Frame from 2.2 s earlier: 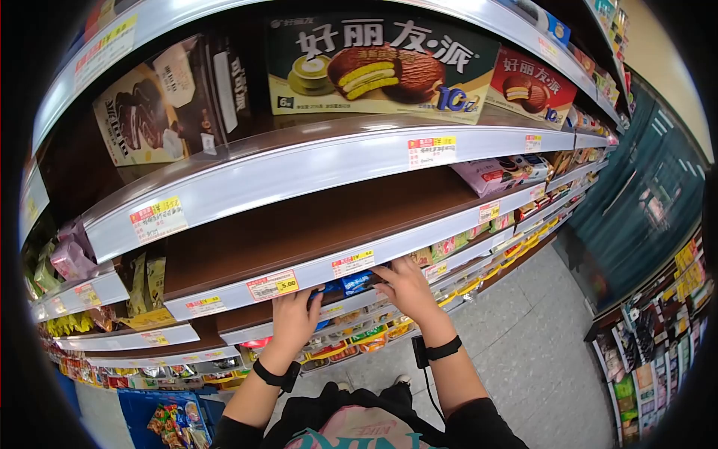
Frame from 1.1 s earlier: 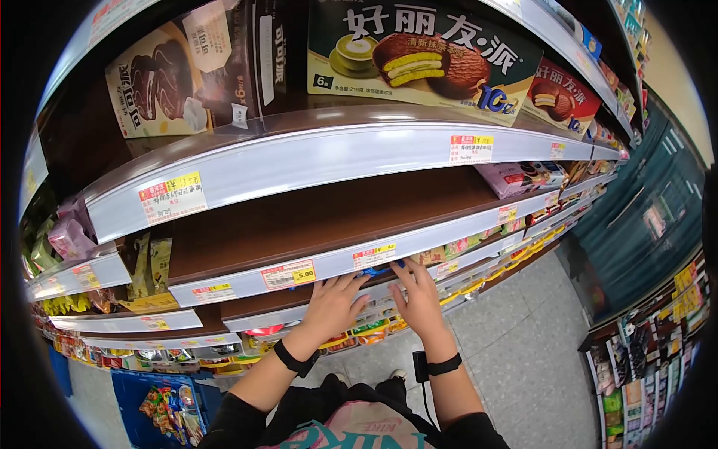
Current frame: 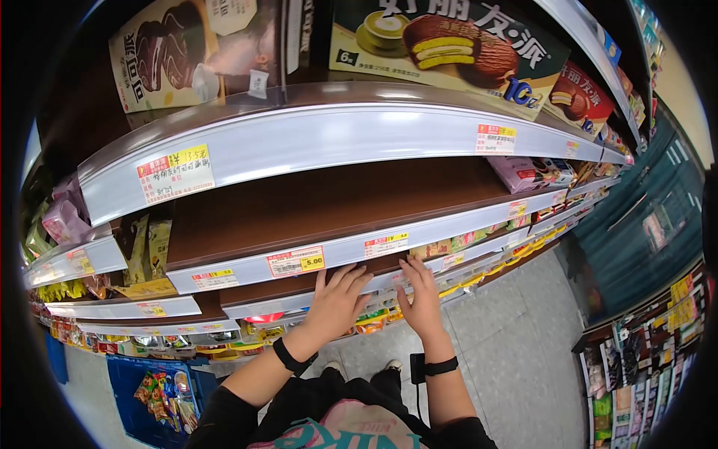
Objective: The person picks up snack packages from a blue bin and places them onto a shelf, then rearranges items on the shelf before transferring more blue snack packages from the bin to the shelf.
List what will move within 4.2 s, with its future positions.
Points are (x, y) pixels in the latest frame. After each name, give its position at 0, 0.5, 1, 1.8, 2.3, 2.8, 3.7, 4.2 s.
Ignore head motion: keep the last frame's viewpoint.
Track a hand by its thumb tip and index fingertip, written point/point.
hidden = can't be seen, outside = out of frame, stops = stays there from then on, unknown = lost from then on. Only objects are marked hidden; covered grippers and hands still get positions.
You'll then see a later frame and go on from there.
left hand: (367, 299)/(369, 278) (348, 328)/(356, 317) (310, 419)/(315, 412) outside/(215, 444) outside/(205, 447) outside/(187, 447) (170, 399)/(173, 397) (183, 391)/(178, 379)
right hand: (401, 288)/(403, 263) (409, 351)/(408, 337) (415, 442)/(417, 432) outside outside outside outside outside

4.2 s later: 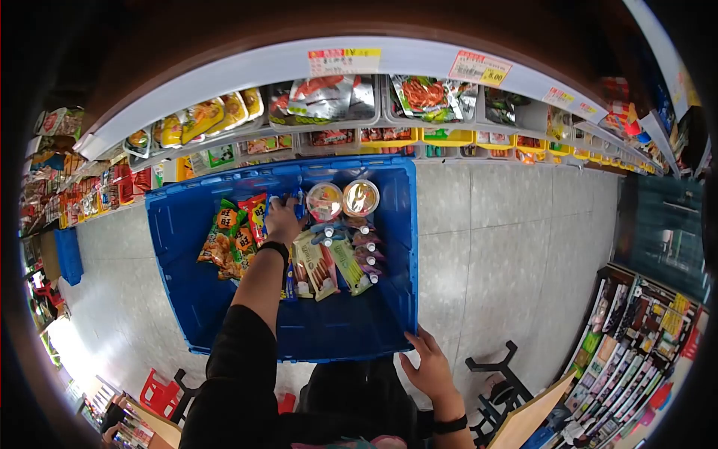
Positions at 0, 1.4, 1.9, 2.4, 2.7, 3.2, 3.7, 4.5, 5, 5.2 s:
blue chocolate cookie pack: (291, 205) (316, 286) (401, 356) (391, 356) (385, 356) (422, 369) (540, 368) (612, 329) (653, 256) (653, 238)
blue chocolate cookie pack: (301, 205) (329, 281) (409, 351) (401, 352) (394, 353) (431, 363) (545, 359) (614, 327) (652, 255) (653, 238)
blue sandwich cookie pack: (276, 204) (276, 204) (276, 204) (275, 211) (275, 210) (274, 236) (491, 315) (678, 211) (669, 127) (662, 119)
left hand: (304, 221)/(294, 202) (323, 304)/(315, 283) (370, 338)/(383, 329) (285, 224)/(263, 213) (282, 221)/(259, 211) (280, 255)/(263, 237) (485, 341)/(484, 323) (674, 227)/(686, 211) (669, 134)/(675, 116) (663, 124)/(666, 104)
right hand: (403, 355)/(409, 333) (400, 359)/(415, 323) (386, 375)/(403, 323) (385, 379)/(399, 332) (383, 379)/(397, 333) (412, 387)/(427, 339) (520, 378)/(541, 335) (593, 337)/(612, 314) (638, 268)/(647, 245) (639, 251)/(647, 227)

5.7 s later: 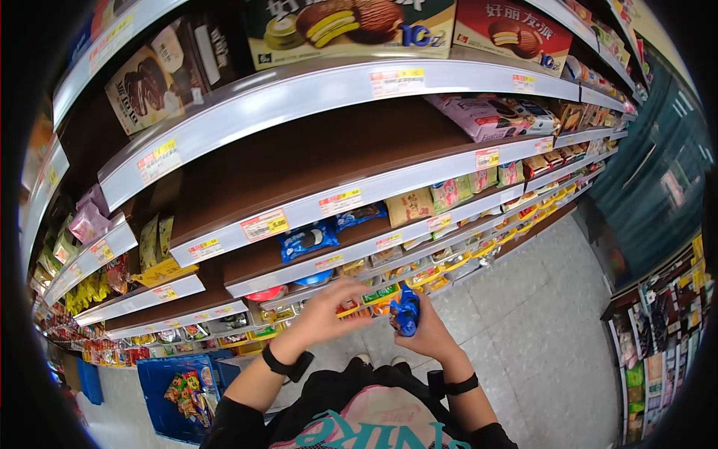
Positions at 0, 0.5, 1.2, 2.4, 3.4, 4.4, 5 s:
blue chocolate cookie pack: (401, 313) (406, 300) (384, 217) (373, 210) (373, 210) hidden hidden
blue chocolate cookie pack: (411, 308) (429, 294) (456, 302) (432, 301) (397, 285) (365, 221) (369, 220)
left hand: (369, 319)/(368, 291) (403, 314)/(391, 283) (375, 235)/(380, 208) (395, 256)/(394, 236) (400, 297)/(405, 270) (362, 234)/(355, 211) (369, 229)/(363, 212)
right hand: (397, 336)/(411, 295) (416, 327)/(431, 276) (443, 317)/(459, 286) (432, 304)/(433, 285) (411, 310)/(414, 277) (424, 306)/(418, 297) (429, 310)/(425, 302)

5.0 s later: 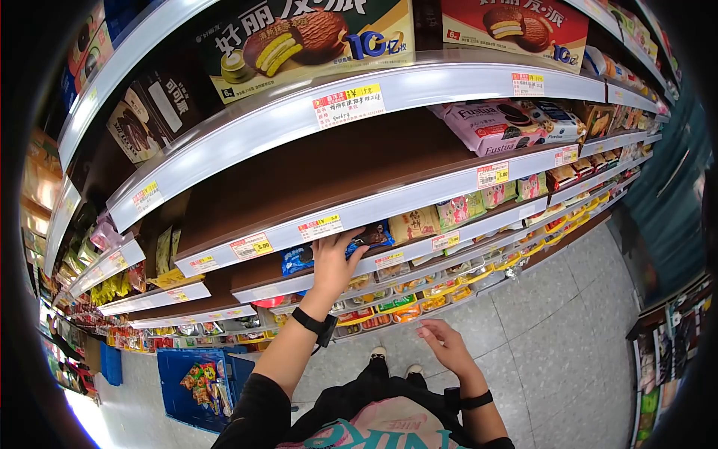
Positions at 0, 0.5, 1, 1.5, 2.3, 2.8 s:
blue sandwich cookie pack: (301, 258) (301, 258) (317, 255) (319, 249) (308, 253) (308, 253)
left hand: (365, 248)/(359, 231) (358, 255)/(353, 235) (324, 262)/(308, 239) (319, 231)/(302, 221) (322, 292)/(319, 273) (302, 370)/(310, 369)
right hand: (424, 333)/(423, 324) (427, 337)/(427, 327) (436, 340)/(436, 330) (456, 353)/(455, 342) (440, 364)/(443, 354) (343, 395)/(348, 386)

